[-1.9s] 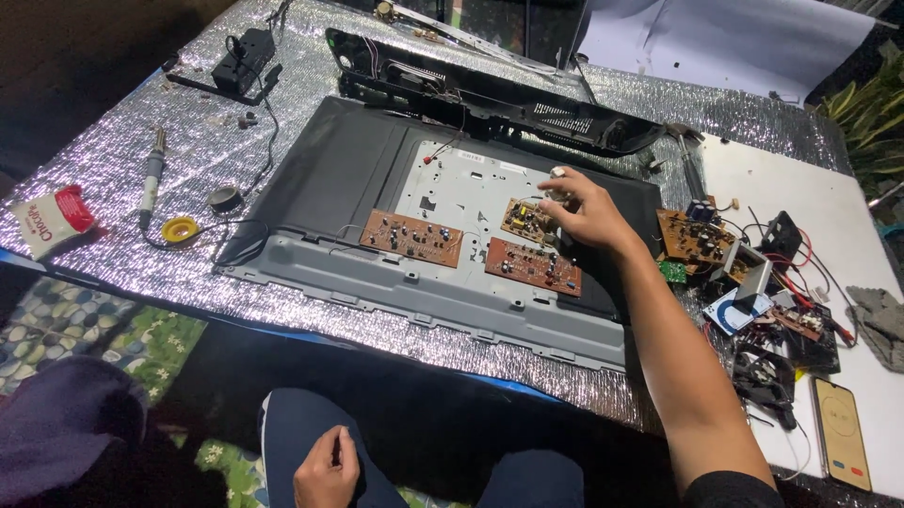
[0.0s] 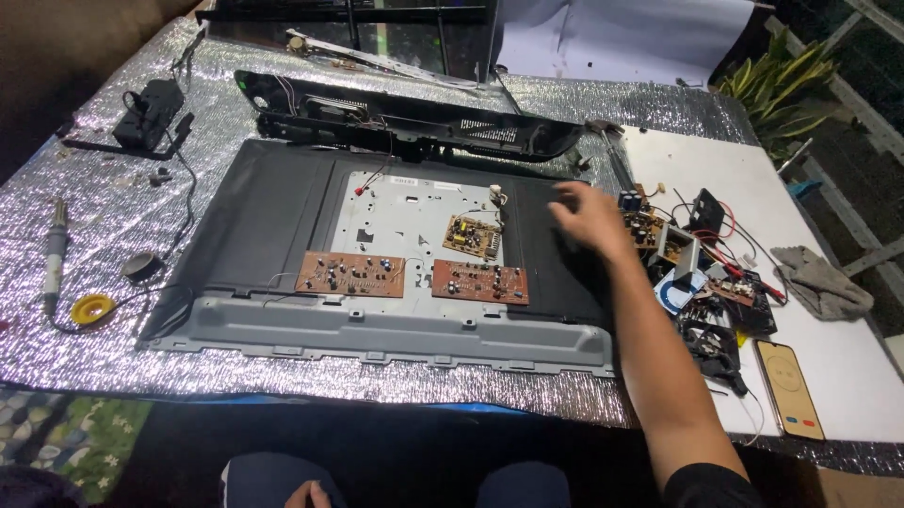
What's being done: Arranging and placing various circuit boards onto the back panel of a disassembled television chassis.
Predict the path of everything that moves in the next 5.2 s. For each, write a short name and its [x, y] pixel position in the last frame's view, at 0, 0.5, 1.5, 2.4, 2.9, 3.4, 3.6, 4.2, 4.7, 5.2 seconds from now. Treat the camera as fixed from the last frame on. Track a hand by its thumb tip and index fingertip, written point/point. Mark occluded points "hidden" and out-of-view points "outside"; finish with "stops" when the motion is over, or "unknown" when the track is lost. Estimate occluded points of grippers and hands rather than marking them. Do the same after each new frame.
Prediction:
orange-brown circuit board with large capacitors: [638, 224] [613, 214] [640, 191] [517, 149] [319, 443] [385, 483] [407, 380] [455, 152] [444, 172] [445, 174]
left hand: [314, 480]/[319, 481] [314, 482]/[314, 481] [313, 482]/[311, 480] [308, 488]/[314, 486] [353, 426]/[383, 411] [431, 493]/[442, 464] [414, 478]/[421, 490] [290, 464]/[297, 469] [305, 482]/[307, 475] [300, 481]/[305, 479]
right hand: [551, 207]/[555, 187] [588, 227]/[628, 208] [682, 182]/[673, 186] [560, 154]/[554, 143] [370, 505]/[363, 483] [418, 500]/[363, 475] outside [481, 198]/[489, 134] [458, 202]/[471, 153] [462, 195]/[464, 156]

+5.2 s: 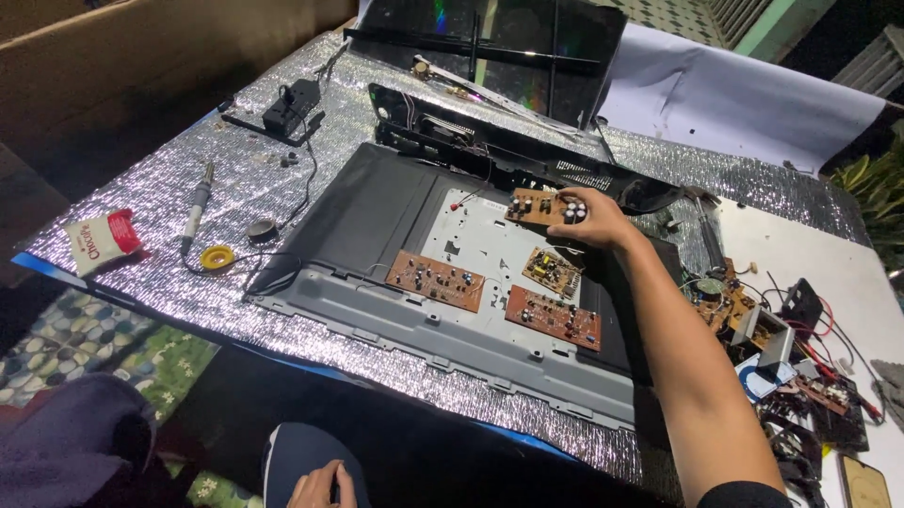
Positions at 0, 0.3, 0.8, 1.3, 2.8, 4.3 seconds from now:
orange-brown circuit board with large capacitors: [545, 209] [547, 213] [542, 205] [498, 217] [441, 234] [461, 196]
right hand: [551, 232]/[559, 196] [555, 237]/[559, 200] [552, 233]/[558, 195] [507, 241]/[515, 210] [455, 263]/[458, 241] [459, 222]/[470, 217]

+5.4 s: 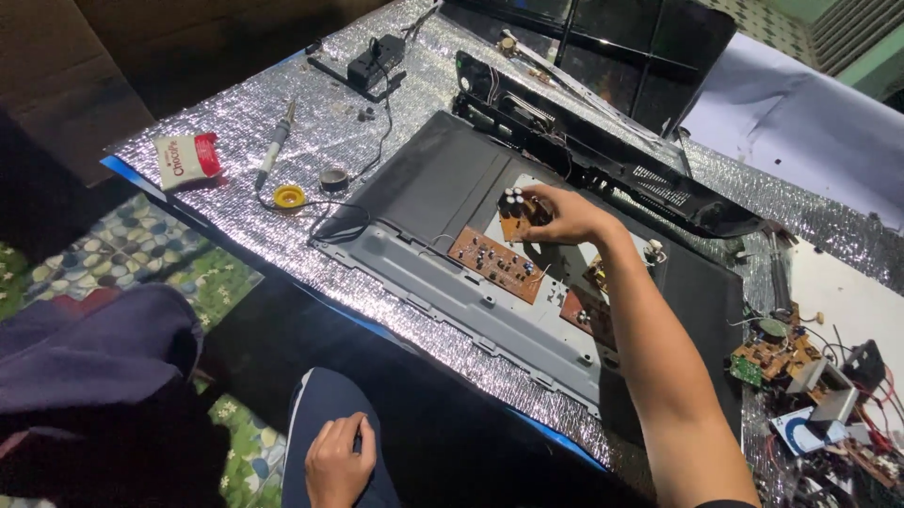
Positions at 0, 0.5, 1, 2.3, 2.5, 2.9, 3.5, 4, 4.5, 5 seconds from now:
small yellow circuit board with wired connector: [599, 277] [599, 277] [599, 277] [599, 277] [599, 277] [599, 277] [599, 277] [623, 282] stops
right hand: [519, 237]/[519, 191] [508, 220]/[524, 186] [498, 220]/[515, 188] [523, 233]/[524, 205] [524, 236]/[527, 204] [564, 226]/[567, 189] [649, 274]/[639, 263] [671, 252]/[650, 242] [665, 254]/[652, 227] [655, 257]/[655, 228]

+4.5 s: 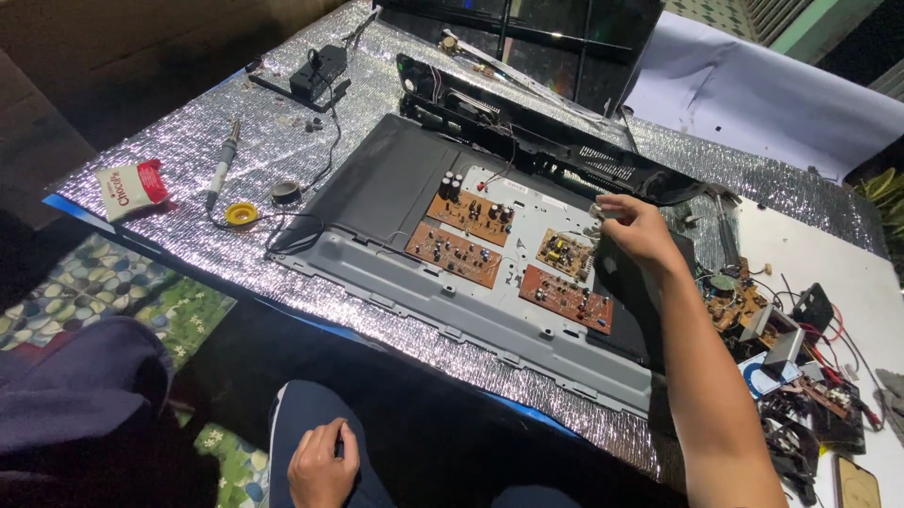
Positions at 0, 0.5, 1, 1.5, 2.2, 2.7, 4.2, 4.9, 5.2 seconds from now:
small yellow circuit board with wired connector: [565, 254] [565, 253] [559, 255] [554, 253] [563, 254] [563, 254] [540, 247] [591, 242] [632, 247]
right hand: [608, 225]/[594, 201] [599, 229]/[596, 201] [593, 236]/[573, 219] [570, 231]/[556, 220] [594, 255]/[600, 221] [601, 236]/[581, 220] [580, 251]/[566, 236] [636, 243]/[627, 235] [674, 251]/[673, 233]

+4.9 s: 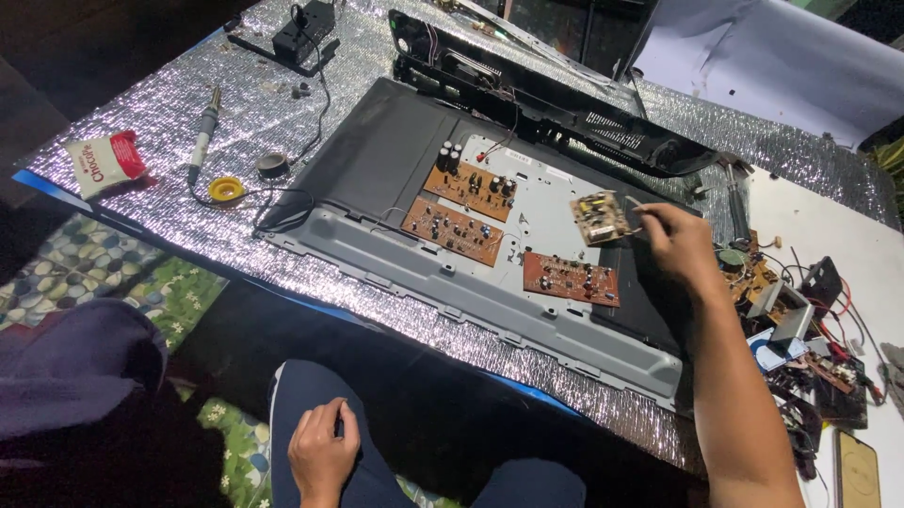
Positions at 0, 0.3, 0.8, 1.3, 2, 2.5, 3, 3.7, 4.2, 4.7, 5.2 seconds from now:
small yellow circuit board with wired connector: [599, 219] [642, 225] [642, 249] [642, 249] [674, 206] [668, 207] [636, 198] [503, 116] [409, 86] [391, 140] [362, 174]
reddish-brown rectangular circuit board: [571, 279] [571, 279] [564, 276] [563, 275] [552, 267] stops
right hand: [646, 220]/[637, 212] [686, 229]/[686, 209] [611, 291]/[610, 256] [606, 295]/[603, 273] [681, 213]/[683, 189] [697, 220]/[701, 185] [672, 212]/[668, 173] [544, 113]/[524, 70] [442, 81]/[413, 49] [431, 128]/[399, 103] [405, 170]/[370, 151]

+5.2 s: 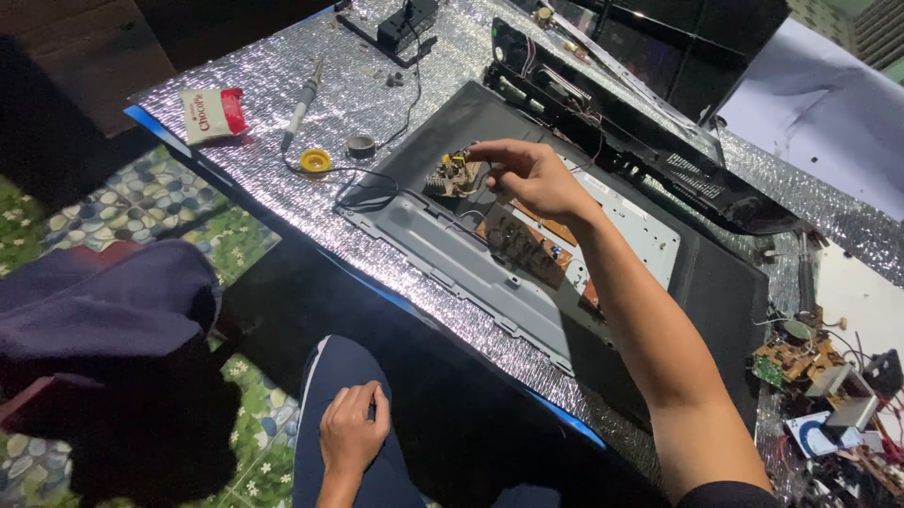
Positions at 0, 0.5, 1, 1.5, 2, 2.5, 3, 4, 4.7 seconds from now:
right hand: [498, 178]/[471, 153] [518, 207]/[477, 183] [511, 211]/[490, 179] [518, 214]/[507, 203] [519, 216]/[510, 202] [518, 214]/[511, 200] [519, 213]/[511, 203] [455, 199]/[453, 157] [453, 202]/[456, 161]

